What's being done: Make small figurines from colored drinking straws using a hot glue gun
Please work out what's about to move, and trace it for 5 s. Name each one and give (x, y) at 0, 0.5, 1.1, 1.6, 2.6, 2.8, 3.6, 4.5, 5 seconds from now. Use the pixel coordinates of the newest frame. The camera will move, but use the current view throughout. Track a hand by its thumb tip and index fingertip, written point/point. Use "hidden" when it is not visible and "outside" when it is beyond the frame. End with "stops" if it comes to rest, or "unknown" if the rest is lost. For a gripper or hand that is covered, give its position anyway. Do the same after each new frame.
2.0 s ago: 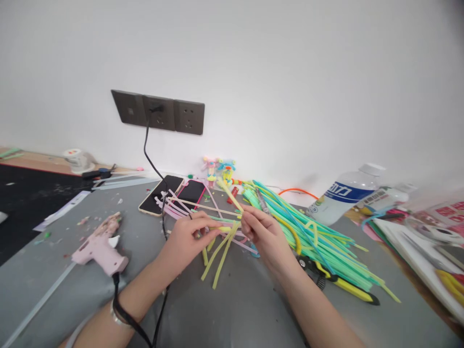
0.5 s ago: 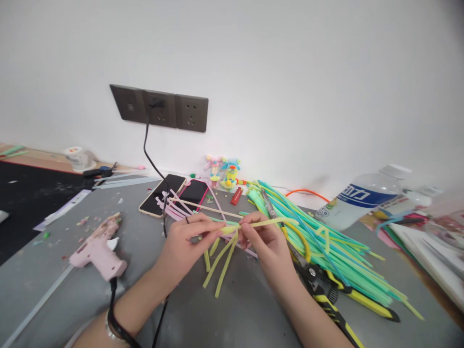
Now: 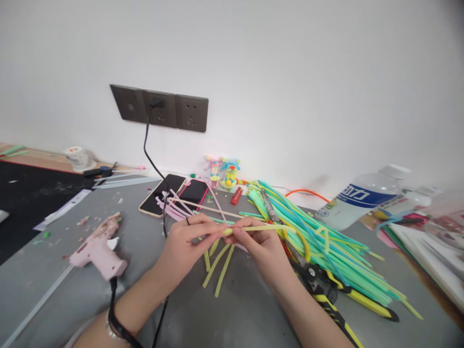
left hand: (219, 232)/(230, 228) (220, 231)/(221, 229) (220, 231)/(222, 230) (219, 232)/(224, 234) (218, 231)/(223, 233) (218, 231)/(223, 233) (219, 232)/(218, 237) (221, 234)/(224, 241) (221, 233)/(223, 232)

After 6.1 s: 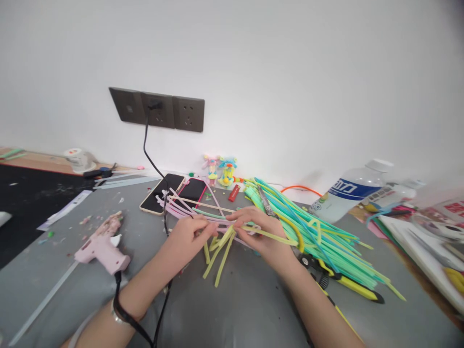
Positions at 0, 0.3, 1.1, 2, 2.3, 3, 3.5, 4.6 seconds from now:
yellow-green pipe cleaner: (245, 229) (241, 235) (237, 238) (235, 233) (237, 232) (236, 220) (237, 227) (235, 226)
left hand: (216, 225)/(217, 239) (226, 234)/(220, 245) (227, 227)/(215, 240) (222, 220)/(213, 232) (226, 223)/(221, 227) (225, 225)/(223, 224) (225, 232)/(224, 230) (228, 234)/(232, 226)
right hand: (236, 225)/(235, 229) (228, 233)/(227, 239) (226, 235)/(228, 240) (229, 230)/(222, 227) (228, 229)/(221, 233) (230, 229)/(231, 218) (229, 228)/(231, 228) (233, 224)/(229, 230)

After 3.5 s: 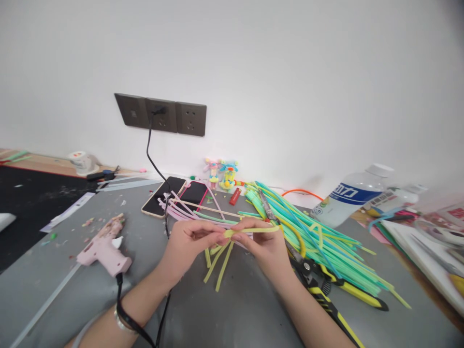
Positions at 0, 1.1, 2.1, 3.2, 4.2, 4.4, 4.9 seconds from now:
yellow-green pipe cleaner: (238, 231) (236, 230) (233, 233) (232, 233) (226, 242) stops
left hand: (226, 236)/(225, 233) (229, 237)/(234, 230) (235, 250)/(228, 251) (233, 238)/(223, 246) (226, 228)/(218, 237) (224, 229)/(219, 237) (231, 236)/(222, 245)
right hand: (231, 232)/(232, 232) (234, 227)/(230, 233) (228, 232)/(224, 239) (229, 231)/(229, 239) (220, 244)/(216, 236) (224, 240)/(220, 242) (231, 231)/(229, 235)

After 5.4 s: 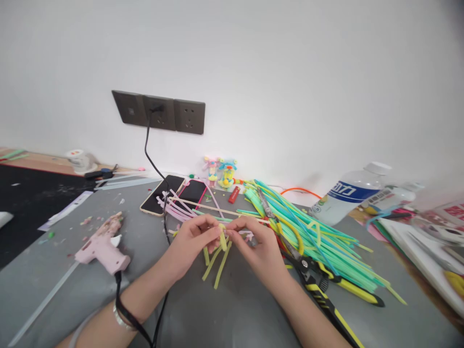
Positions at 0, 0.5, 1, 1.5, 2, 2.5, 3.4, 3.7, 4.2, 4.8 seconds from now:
yellow-green pipe cleaner: (223, 239) (222, 228) (225, 230) (227, 231) (230, 227) (230, 226) (228, 230) stops
right hand: (228, 229)/(226, 233) (223, 234)/(223, 236) (231, 228)/(229, 236) (230, 232)/(227, 237) (229, 227)/(229, 227) (231, 224)/(231, 223) (230, 226)/(229, 230) (229, 227)/(228, 234) (234, 223)/(230, 232) (236, 224)/(233, 232)

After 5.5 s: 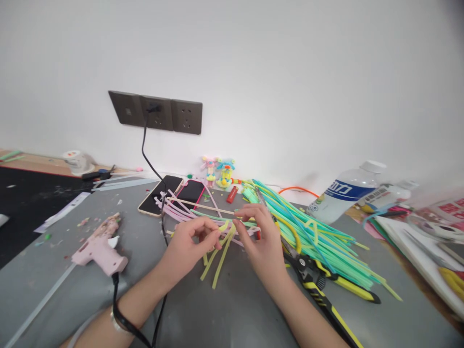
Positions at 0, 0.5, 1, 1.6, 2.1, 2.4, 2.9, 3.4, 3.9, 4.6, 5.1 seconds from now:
left hand: (221, 230)/(219, 241) (221, 230)/(221, 242) (222, 232)/(224, 240) (221, 234)/(226, 242) (220, 236)/(226, 242) (219, 234)/(225, 243) (223, 235)/(229, 245) (218, 233)/(223, 242) (219, 233)/(223, 239) (219, 233)/(224, 235) (220, 234)/(224, 240)
right hand: (236, 220)/(234, 221) (228, 226)/(225, 224) (227, 228)/(226, 221) (226, 230)/(229, 225) (225, 238)/(224, 228) (228, 232)/(228, 225) (235, 224)/(237, 214) (233, 222)/(231, 223) (225, 229)/(224, 226) (225, 229)/(227, 226) (230, 226)/(232, 224)

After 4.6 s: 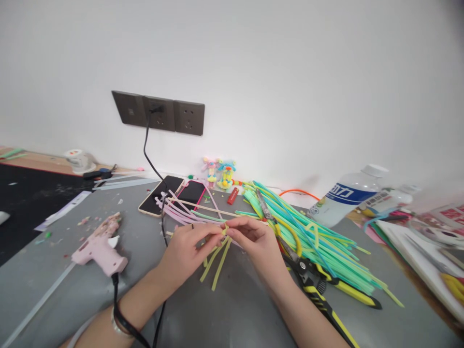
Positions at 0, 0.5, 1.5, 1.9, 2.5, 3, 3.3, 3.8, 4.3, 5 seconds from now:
yellow-green pipe cleaner: (225, 232) (227, 235) (228, 235) (228, 239) (225, 233) (223, 245) (223, 247) (222, 242) (219, 231) (221, 233)
left hand: (219, 234)/(224, 237) (220, 235)/(223, 241) (222, 239)/(229, 243) (221, 243)/(228, 250) (227, 231)/(227, 244) (229, 235)/(225, 244) (227, 234)/(223, 247) (225, 229)/(222, 241) (222, 225)/(222, 231) (219, 232)/(220, 237)
right hand: (225, 230)/(226, 227) (230, 228)/(232, 225) (231, 228)/(232, 217) (230, 230)/(229, 225) (227, 229)/(229, 231) (225, 232)/(224, 236) (225, 231)/(227, 236) (227, 232)/(220, 237) (225, 234)/(216, 234) (226, 234)/(221, 239)

